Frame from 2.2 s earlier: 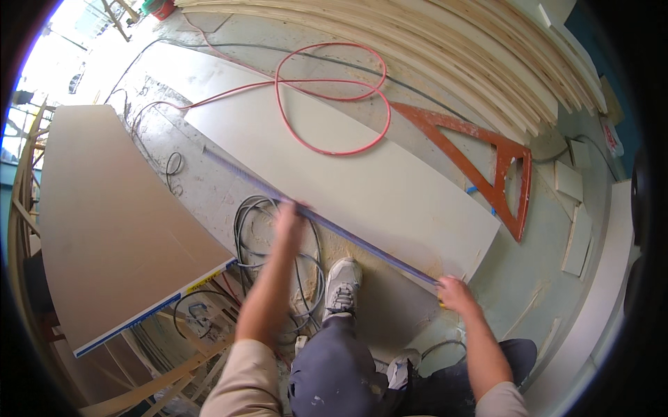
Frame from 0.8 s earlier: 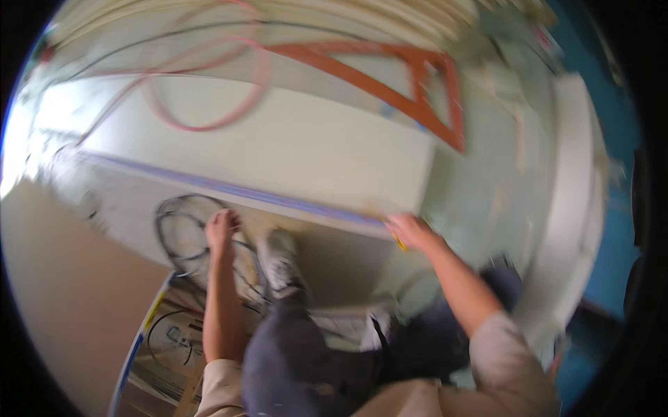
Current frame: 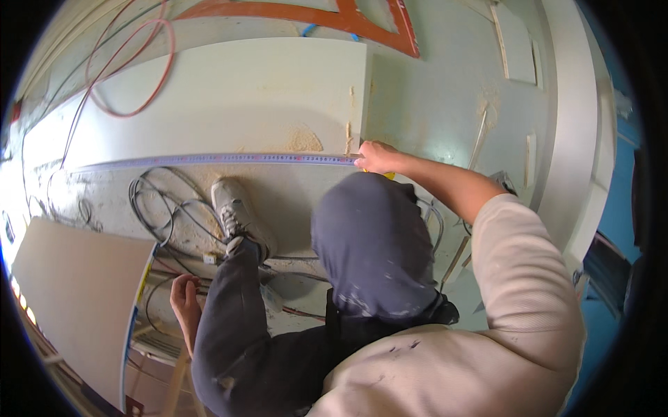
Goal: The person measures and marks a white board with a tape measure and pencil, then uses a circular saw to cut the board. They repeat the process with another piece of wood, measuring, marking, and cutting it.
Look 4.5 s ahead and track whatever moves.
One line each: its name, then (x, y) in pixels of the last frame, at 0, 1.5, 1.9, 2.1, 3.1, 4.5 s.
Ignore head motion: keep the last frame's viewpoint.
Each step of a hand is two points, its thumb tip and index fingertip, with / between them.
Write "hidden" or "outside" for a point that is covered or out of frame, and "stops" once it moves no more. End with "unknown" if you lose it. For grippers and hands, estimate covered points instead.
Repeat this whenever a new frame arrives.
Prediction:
yellow tape measure: (388, 174) (364, 174) (351, 169) (351, 170) (349, 158) (350, 164)
wooden pencil: hidden (358, 162) (346, 155) (345, 153) (345, 169) (335, 186)
long white board: (204, 107) (236, 99) (227, 97) (230, 95) stops
left hand: (189, 284)/(192, 279) (353, 171)/(357, 170) (341, 165)/(344, 165) (337, 159)/(346, 164) (337, 159)/(346, 161) (341, 165)/(348, 164)
right hand: (357, 164)/(365, 163) (359, 169)/(364, 170) (347, 161)/(356, 165) (347, 161)/(358, 164) (340, 166)/(340, 162) (325, 173)/(328, 171)

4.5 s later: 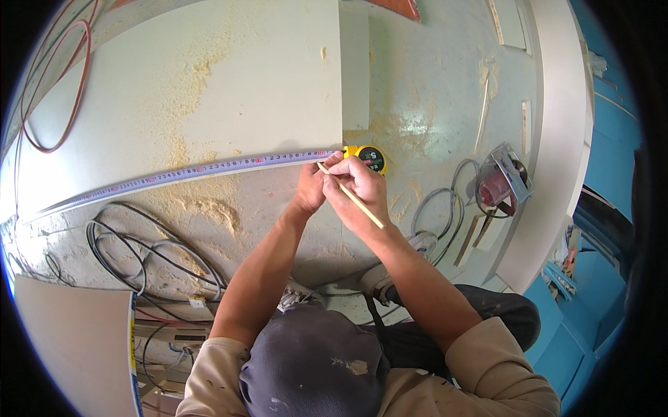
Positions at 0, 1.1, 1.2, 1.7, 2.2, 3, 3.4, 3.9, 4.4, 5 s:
yellow tape measure: (366, 160) (367, 161) (367, 161) (351, 154) (331, 210) (419, 173) (423, 170) (427, 166) stops
wooden pencil: (351, 195) (351, 196) (350, 196) (355, 177) (322, 190) (431, 158) (404, 144) (409, 133) stops
large orange triangle square: (399, 7) (399, 7) (399, 7) (399, 7) (399, 7) (399, 7) (399, 7) outside outside (256, 154)
long white board: (186, 92) (187, 91) (188, 91) (184, 93) (158, 106) stops
left hand: (341, 160)/(347, 158) (339, 158)/(347, 158) (337, 158)/(346, 158) (333, 154)/(344, 155) (318, 214)/(326, 214) (237, 124)/(244, 112) (230, 83)/(218, 52) (229, 91)/(219, 56) (240, 84)/(227, 50) (162, 202)/(145, 187)
right hand: (327, 176)/(331, 172) (328, 174)/(335, 173) (327, 175)/(335, 173) (344, 158)/(356, 142) (309, 185)/(316, 180) (414, 147)/(426, 137) (417, 153)/(420, 125) (373, 6)/outside (475, 7)/(484, 6) (366, 215)/(382, 227)

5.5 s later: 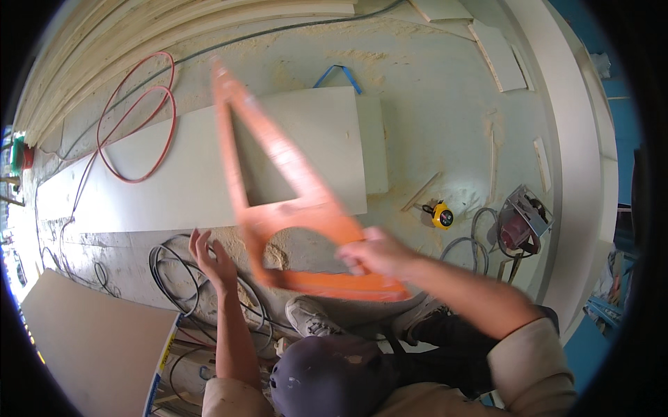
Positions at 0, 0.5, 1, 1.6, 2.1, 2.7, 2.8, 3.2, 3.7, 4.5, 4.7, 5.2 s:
large orange triangle square: (290, 208) (489, 162) (328, 157) (270, 163) (291, 160) (306, 155) (306, 155) (306, 155) (306, 155) (296, 160) (294, 159) (288, 157)
red and silver circular saw: (523, 221) (523, 221) (523, 221) (523, 221) (523, 221) (523, 221) (523, 221) (523, 221) (523, 229) (494, 247) (427, 252) (391, 249)
left hand: (214, 244)/(208, 234) (231, 203)/(225, 187) (332, 259)/(345, 243) (258, 237)/(252, 229) (276, 231)/(274, 225) (262, 117)/(248, 98) (261, 119)/(246, 100) (268, 118)/(250, 100) (254, 173)/(244, 147) (315, 228)/(306, 206) stops
right hand: (343, 252)/(353, 263) (536, 217)/(531, 220) (312, 247)/(333, 281) (359, 190)/(363, 191) (367, 198)/(373, 204) (486, 226)/(488, 223) (500, 243)/(503, 240) (504, 303)/(505, 302) (528, 254)/(523, 252) (518, 264)/(515, 250) (449, 273)/(448, 256) (418, 273)/(418, 259)

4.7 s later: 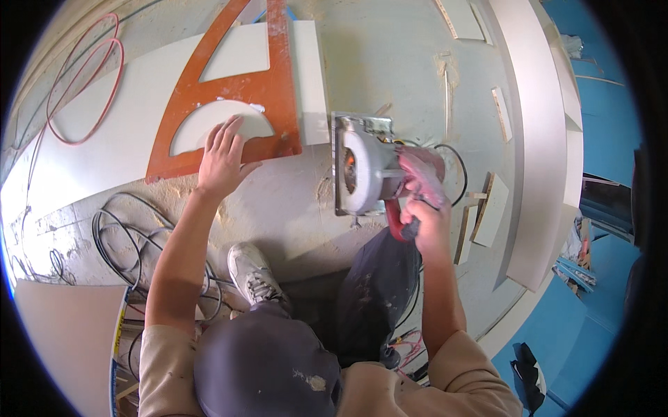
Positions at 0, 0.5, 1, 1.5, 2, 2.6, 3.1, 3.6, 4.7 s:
large orange triangle square: (232, 89) (227, 88) (228, 116) (226, 117) (228, 115) (229, 113) (228, 111) stops
red and silver circular saw: (384, 170) (345, 170) (349, 157) (350, 149) (352, 149) (353, 146) stops
left hand: (257, 160)/(244, 138) (257, 162)/(245, 140) (255, 145)/(239, 117) (252, 145)/(239, 120) (261, 148)/(257, 116) (246, 148)/(246, 121) stops
right hand: (413, 201)/(410, 183) (377, 204)/(375, 187) (381, 179)/(373, 161) (380, 168)/(372, 150) stops

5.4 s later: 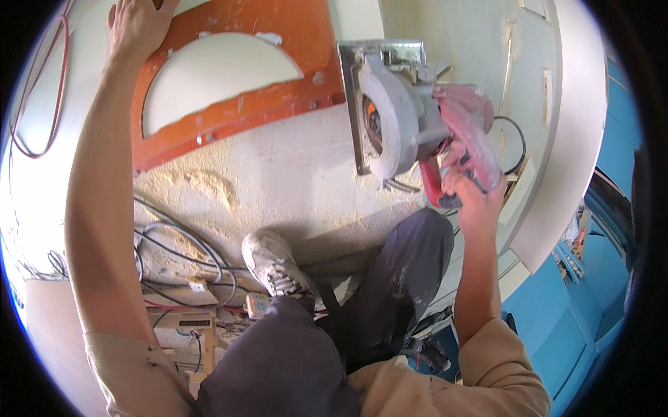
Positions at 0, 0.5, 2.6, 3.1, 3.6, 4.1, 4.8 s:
red and silver circular saw: (414, 120) (420, 114) (399, 135) (401, 135) (399, 127) (408, 87) outside
right hand: (457, 175)/(455, 144) (445, 190)/(445, 177) (428, 209)/(433, 191) (421, 211)/(424, 188) (422, 205)/(428, 180) (439, 166)/(443, 156) (452, 61)/(455, 51)

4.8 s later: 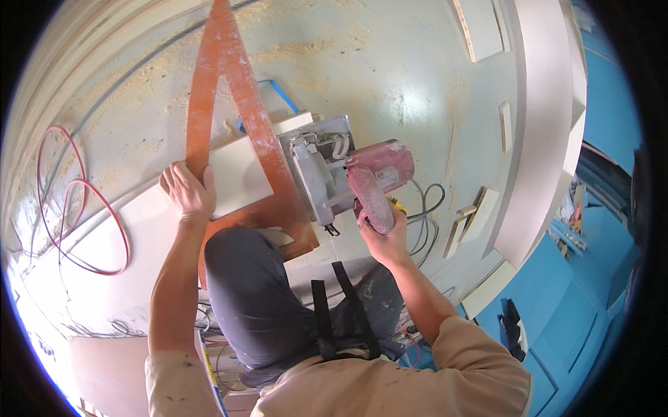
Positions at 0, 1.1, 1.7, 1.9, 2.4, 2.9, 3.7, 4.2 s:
red and silver circular saw: (347, 174) (330, 142) (316, 132) (316, 103) (392, 176) (443, 130) (449, 151) (449, 151)
narrow white offcut strip: hidden hidden hidden hidden (309, 154) (309, 154) (299, 150) (289, 149)
left hand: (206, 169)/(186, 164) (213, 166)/(191, 161) (215, 166)/(193, 163) (208, 166)/(187, 160) (200, 159)/(180, 155) (192, 155)/(172, 153) (249, 213)/(232, 200) (245, 218)/(229, 204)
right hand: (362, 223)/(363, 217) (366, 183)/(369, 175) (365, 164)/(366, 157) (368, 133)/(360, 116) (431, 191)/(429, 168) (480, 148)/(474, 144) (326, 205)/(333, 192) (321, 200)/(329, 191)

